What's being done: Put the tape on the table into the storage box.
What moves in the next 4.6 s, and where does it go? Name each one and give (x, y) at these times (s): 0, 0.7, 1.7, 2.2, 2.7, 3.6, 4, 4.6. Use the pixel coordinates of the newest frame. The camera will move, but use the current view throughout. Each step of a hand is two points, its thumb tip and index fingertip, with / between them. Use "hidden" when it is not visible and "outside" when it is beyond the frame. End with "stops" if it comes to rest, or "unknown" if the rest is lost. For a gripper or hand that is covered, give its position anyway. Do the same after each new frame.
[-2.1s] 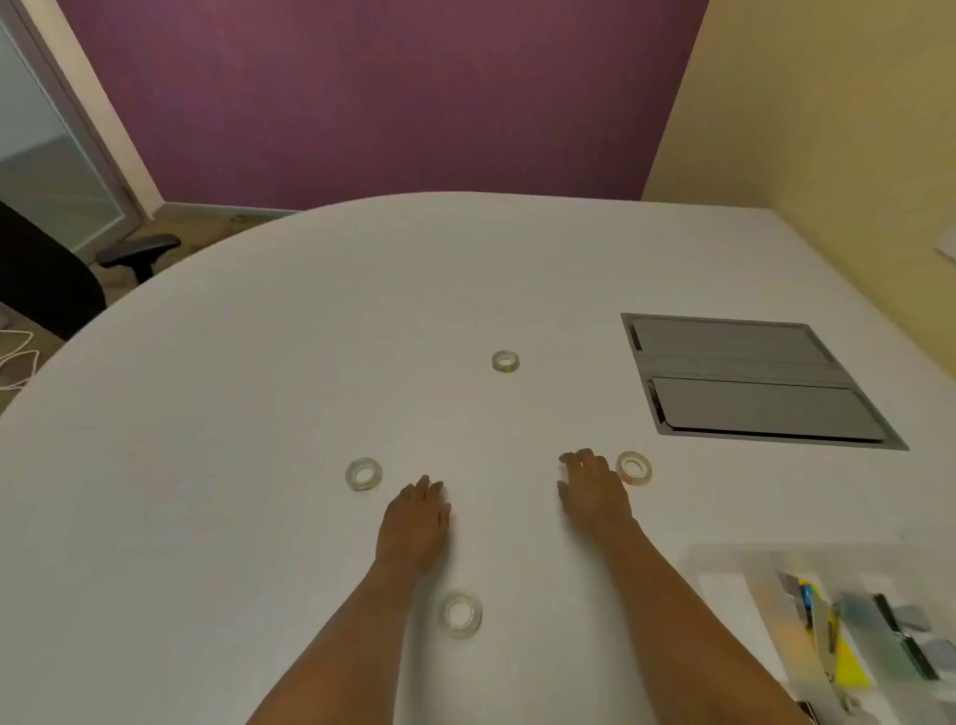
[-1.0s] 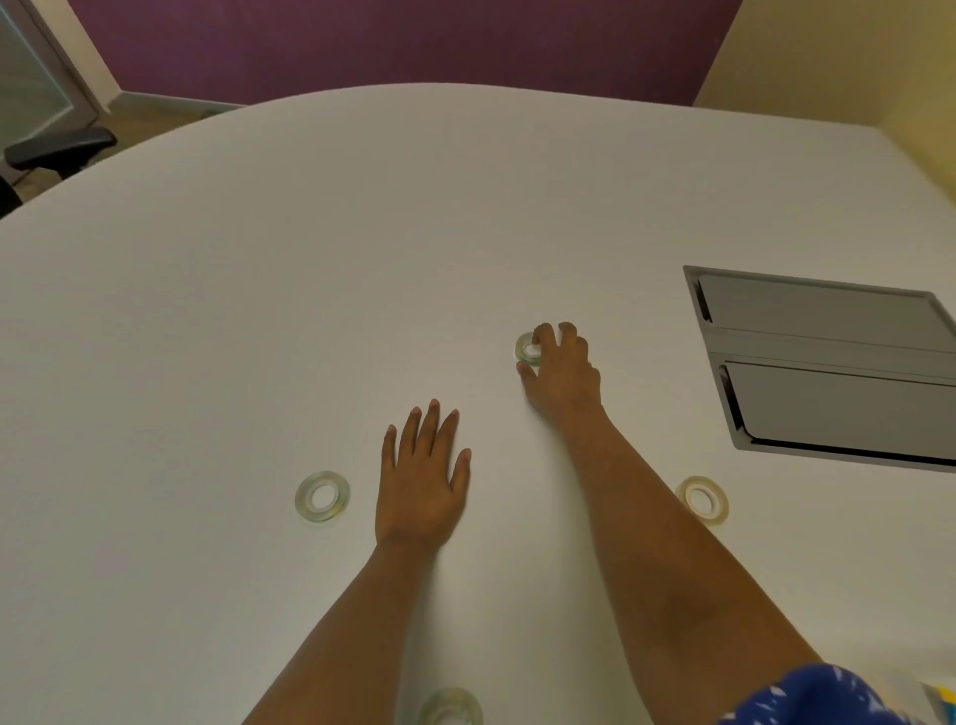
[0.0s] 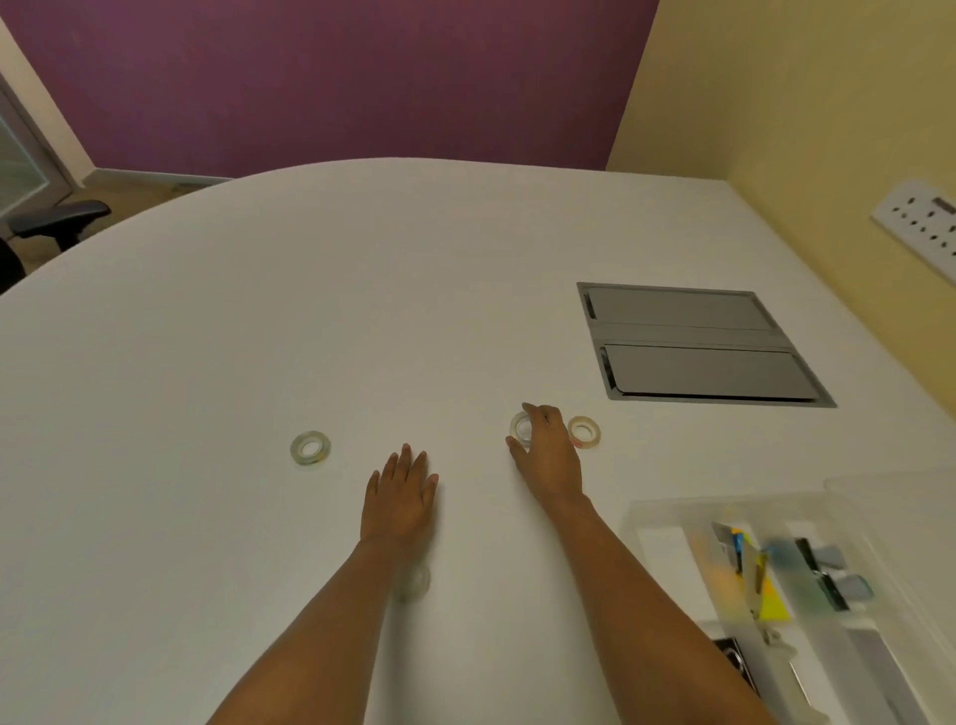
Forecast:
clear greenish tape roll: (524, 428) (693, 564) (674, 565) hidden hidden hidden (671, 551) (671, 551)
yellowish tape roll: (584, 432) (584, 432) (584, 432) (584, 432) (584, 432) (613, 442) (679, 530) (651, 544)
left hand: (430, 477)/(421, 448) (499, 594)/(489, 552) (515, 591)/(501, 543) (513, 582)/(501, 535) (512, 561)/(504, 516) stops
right hand: (515, 439)/(530, 404) (663, 556)/(683, 520) (671, 566)/(658, 545) (667, 522)/(663, 504) (601, 452)/(599, 428) (611, 458)/(624, 438) (667, 545)/(681, 507) (650, 564)/(660, 520)

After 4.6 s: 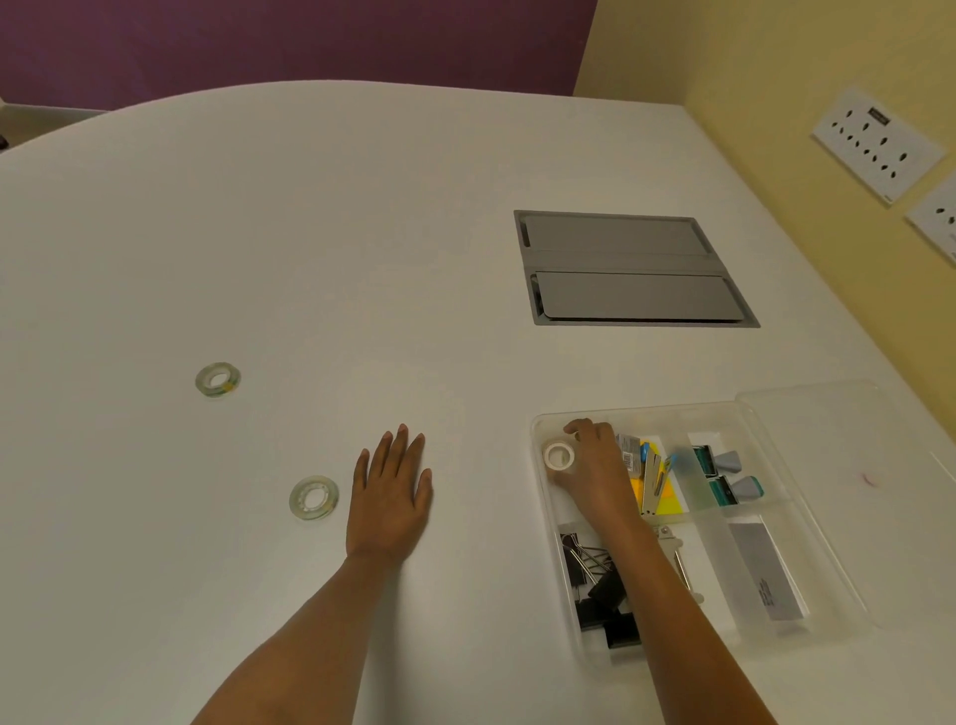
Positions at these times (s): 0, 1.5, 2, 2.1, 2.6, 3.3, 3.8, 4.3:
clear greenish tape roll: (217, 378) (217, 378) (213, 378) (217, 379) (220, 387) (320, 404) (528, 445) (593, 472)
left hand: (422, 472)/(416, 431) (211, 521)/(214, 470) (152, 470)/(163, 433) (164, 462)/(164, 427) (161, 456)/(169, 422) (211, 539)/(201, 491) (394, 600)/(384, 541) (461, 571)/(453, 519)
right hand: (555, 473)/(567, 433) (298, 455)/(298, 420) (222, 403)/(225, 369) (216, 401)/(220, 368) (203, 397)/(225, 378) (305, 420)/(326, 375) (521, 459)/(543, 413) (600, 487)/(591, 444)

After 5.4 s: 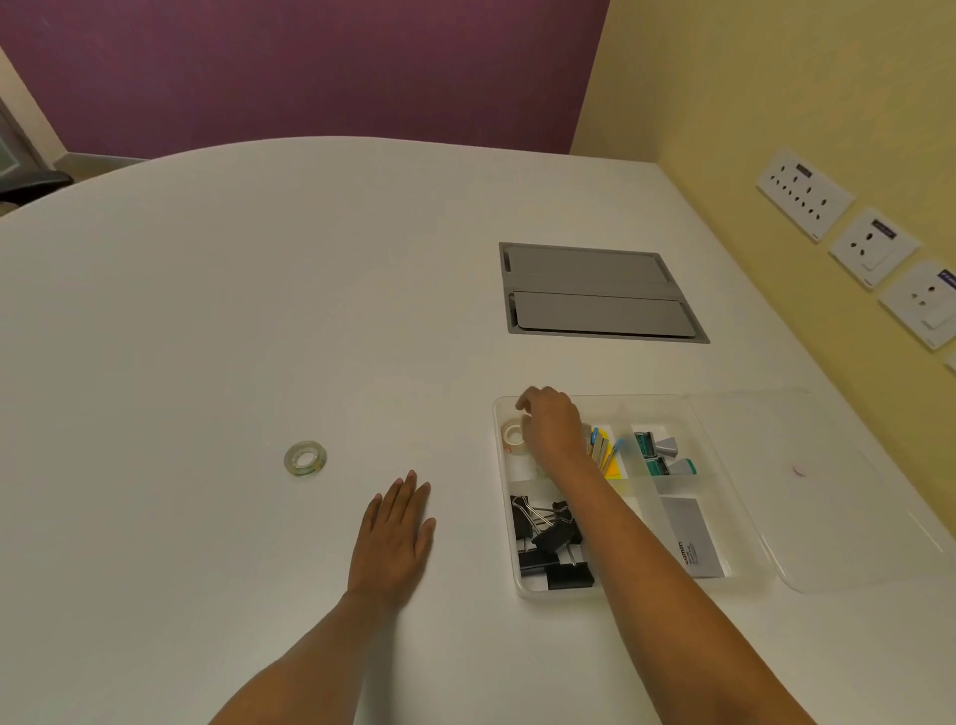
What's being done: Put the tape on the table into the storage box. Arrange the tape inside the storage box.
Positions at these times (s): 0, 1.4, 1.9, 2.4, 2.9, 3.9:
clear tape roll: (305, 457) (312, 439) (520, 430) (528, 452) (524, 470) (524, 470)
left hand: (426, 516)/(423, 474) (375, 507)/(374, 471) (377, 502)/(378, 463) (402, 499)/(392, 464) (482, 435)/(484, 416) (526, 428)/(521, 422)
right hand: (530, 412)/(519, 403) (316, 451)/(323, 430) (515, 444)/(526, 406) (523, 474)/(526, 434) (542, 444)/(535, 425) (554, 428)/(542, 418)

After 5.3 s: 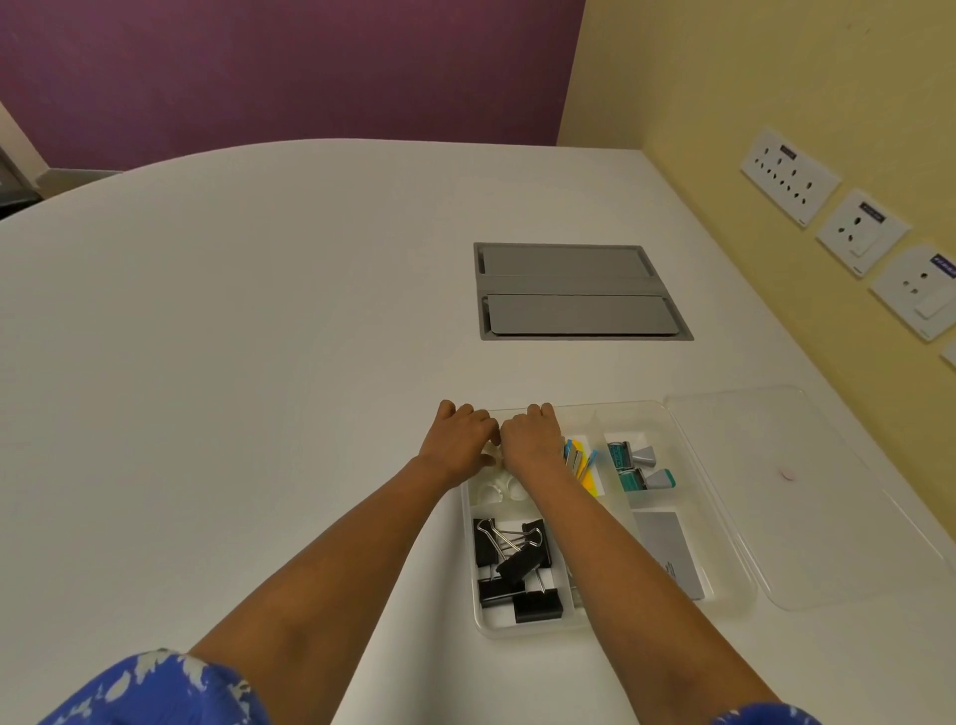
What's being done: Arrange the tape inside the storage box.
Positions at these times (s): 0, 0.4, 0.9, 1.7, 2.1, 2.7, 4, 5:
left hand: (497, 452)/(497, 432) (478, 437)/(490, 429) (486, 440)/(495, 425) (483, 448)/(486, 440) (484, 455)/(475, 451) (494, 456)/(486, 439) (490, 472)/(488, 461) (484, 466)/(483, 458)
right hand: (501, 439)/(513, 432) (498, 447)/(509, 437) (509, 440)/(518, 431) (515, 448)/(515, 437) (530, 455)/(523, 442) (505, 447)/(505, 435) (534, 468)/(530, 454) (530, 444)/(532, 435)

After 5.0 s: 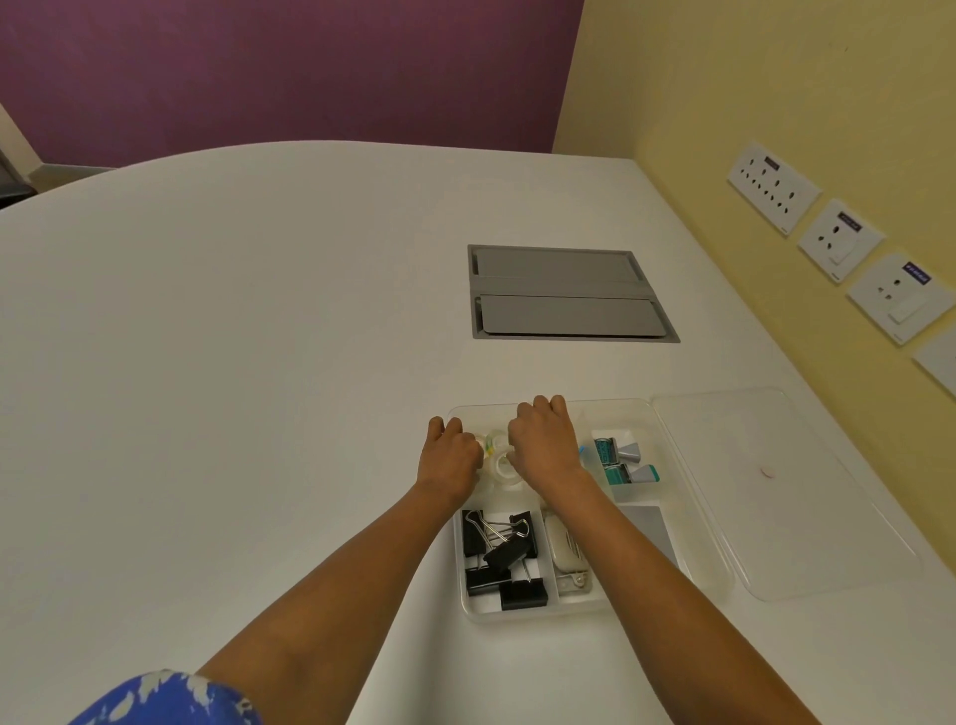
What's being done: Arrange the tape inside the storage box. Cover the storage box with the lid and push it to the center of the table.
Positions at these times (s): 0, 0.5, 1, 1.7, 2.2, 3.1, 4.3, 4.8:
left hand: (474, 460)/(473, 452) (477, 459)/(473, 453) (470, 459)/(470, 453) (484, 448)/(481, 432) (475, 449)/(476, 437) (472, 452)/(479, 430) (718, 450)/(704, 425) (735, 494)/(685, 464)
right hand: (519, 438)/(521, 429) (499, 456)/(497, 442) (493, 478)/(495, 460) (493, 447)/(492, 422) (503, 444)/(499, 421) (502, 449)/(507, 422) (794, 468)/(799, 441) (844, 496)/(856, 475)

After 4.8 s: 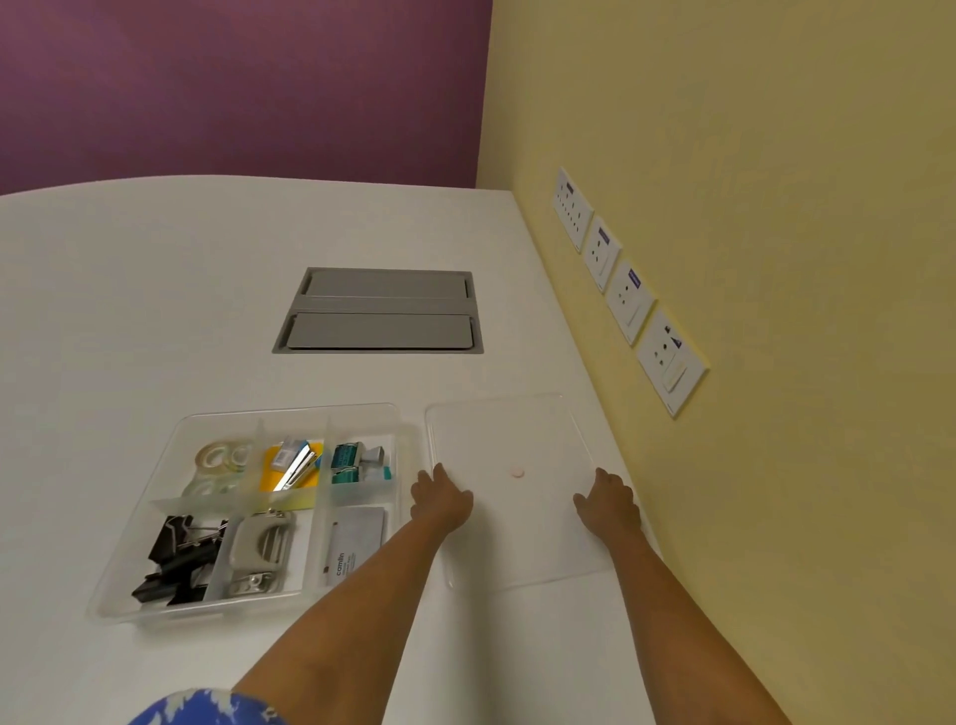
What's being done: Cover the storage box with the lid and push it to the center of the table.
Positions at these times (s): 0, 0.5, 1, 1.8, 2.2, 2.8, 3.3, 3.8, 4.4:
clear plastic lid with red dot: (517, 481) (527, 460) (477, 280) (310, 355) (279, 437) (285, 504) (294, 509) (300, 499) (303, 501)
left hand: (467, 491)/(434, 465) (449, 431)/(444, 426) (395, 333)/(378, 338) (211, 384)/(227, 337) (163, 398)/(190, 406) (164, 435)/(172, 434) (176, 425)/(180, 427) (186, 417)/(191, 422) (188, 415)/(201, 435)
right hand: (579, 491)/(601, 470) (597, 461)/(615, 452) (568, 318)/(577, 323) (370, 363)/(386, 335) (388, 370)/(415, 348) (379, 434)/(406, 410) (406, 419)/(414, 424) (404, 401)/(409, 418) (403, 399)/(412, 416)

